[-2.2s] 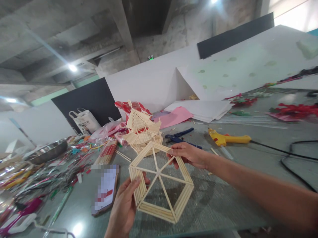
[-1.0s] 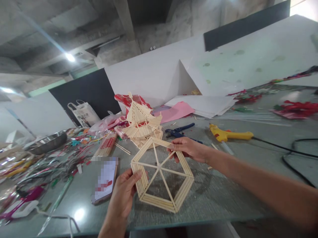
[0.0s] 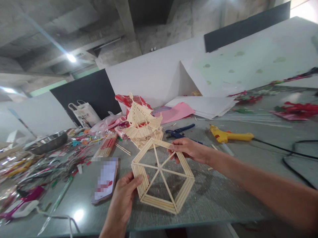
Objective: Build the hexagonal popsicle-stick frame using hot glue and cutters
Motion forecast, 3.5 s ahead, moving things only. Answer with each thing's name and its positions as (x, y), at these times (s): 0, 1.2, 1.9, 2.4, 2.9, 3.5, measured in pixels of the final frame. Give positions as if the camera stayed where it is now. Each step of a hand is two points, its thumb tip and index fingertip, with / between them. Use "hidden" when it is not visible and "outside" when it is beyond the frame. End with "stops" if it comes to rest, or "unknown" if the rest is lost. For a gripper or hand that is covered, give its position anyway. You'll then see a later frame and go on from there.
hexagonal wooden stick frame: (161, 172) (159, 168) (159, 169) (150, 160) (164, 174) (164, 174)
left hand: (145, 175)/(146, 173) (143, 170)/(143, 166) (143, 169)/(143, 167) (135, 181)/(134, 172) (167, 199)/(168, 186) (155, 201)/(154, 186)
right hand: (169, 147)/(170, 153) (172, 138)/(171, 147) (172, 148)/(170, 148) (176, 130)/(172, 141) (172, 139)/(173, 145) (173, 149)/(172, 151)

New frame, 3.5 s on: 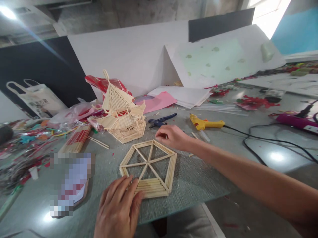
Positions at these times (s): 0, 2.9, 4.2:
long thin wooden stick: (99, 141) (82, 146) (175, 160)
left hand: (138, 196)/(137, 181) (113, 194)/(116, 184) (138, 166)/(142, 164)
right hand: (157, 139)/(157, 141) (106, 150)/(105, 155) (169, 160)/(171, 166)

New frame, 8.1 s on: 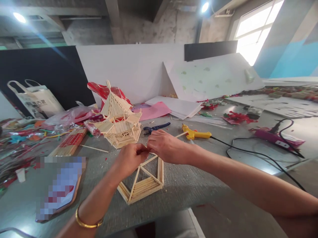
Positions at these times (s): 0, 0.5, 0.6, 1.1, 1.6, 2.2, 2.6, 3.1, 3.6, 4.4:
dark blue cutters: (156, 129) (156, 129) (156, 129) (155, 132) (156, 134) (152, 148) (151, 148) (151, 149) (153, 147) (160, 140)
long thin wooden stick: (164, 144) (149, 126) (147, 119) (141, 120) (137, 123) (141, 125) (140, 129) (143, 131) (145, 130) (150, 131)
left hand: (148, 153)/(151, 156) (140, 140)/(140, 142) (138, 137)/(137, 139) (134, 140)/(134, 140) (132, 140)/(132, 140) (135, 142)/(137, 144) (137, 144)/(137, 145) (137, 144)/(135, 141) (139, 144)/(136, 141) (145, 141)/(145, 145)
right hand: (151, 149)/(153, 151) (165, 119)/(165, 122) (165, 128)/(168, 128) (162, 138)/(162, 131) (170, 138)/(168, 136) (161, 153)/(163, 152) (159, 154)/(162, 151) (161, 155)/(163, 153) (161, 154)/(164, 153) (158, 149)/(168, 147)

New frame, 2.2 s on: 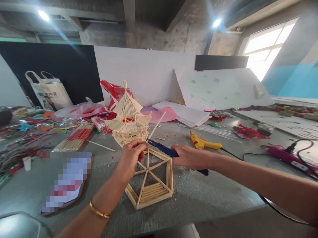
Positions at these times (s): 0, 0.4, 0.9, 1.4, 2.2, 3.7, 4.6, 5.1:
dark blue cutters: (172, 153) (170, 153) (171, 154) (171, 153) (175, 146) (170, 146) (172, 141) (174, 146)
long thin wooden stick: (156, 128) (153, 132) (156, 134) (158, 134) (164, 135) (161, 137) (161, 131) (165, 136)
left hand: (148, 145)/(149, 146) (149, 147)/(149, 148) (149, 147)/(146, 144) (150, 147)/(146, 144) (155, 145)/(154, 148) (150, 140)/(148, 142) (150, 135)/(148, 138) (157, 145)/(154, 140)
right hand: (173, 159)/(174, 159) (171, 160)/(172, 158) (173, 161)/(174, 160) (173, 160)/(175, 160) (168, 155)/(178, 154) (164, 155)/(174, 154) (167, 152)/(176, 150) (169, 155)/(179, 153)

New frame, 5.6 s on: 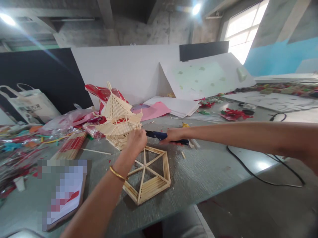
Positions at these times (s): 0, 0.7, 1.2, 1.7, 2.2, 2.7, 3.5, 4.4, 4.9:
dark blue cutters: (163, 137) (154, 129) stops
long thin wooden stick: (161, 135) (172, 147) stops
short cut wooden stick piece: hidden (142, 158) (151, 171) (151, 175) (150, 173) (152, 169) stops
right hand: (159, 145)/(170, 143) (152, 136)/(158, 131) (144, 146)/(146, 140) (146, 152)/(148, 147) (146, 157)/(150, 153) (157, 167)/(157, 172) (160, 176)/(162, 178) (161, 178)/(164, 182) (161, 175)/(157, 179)

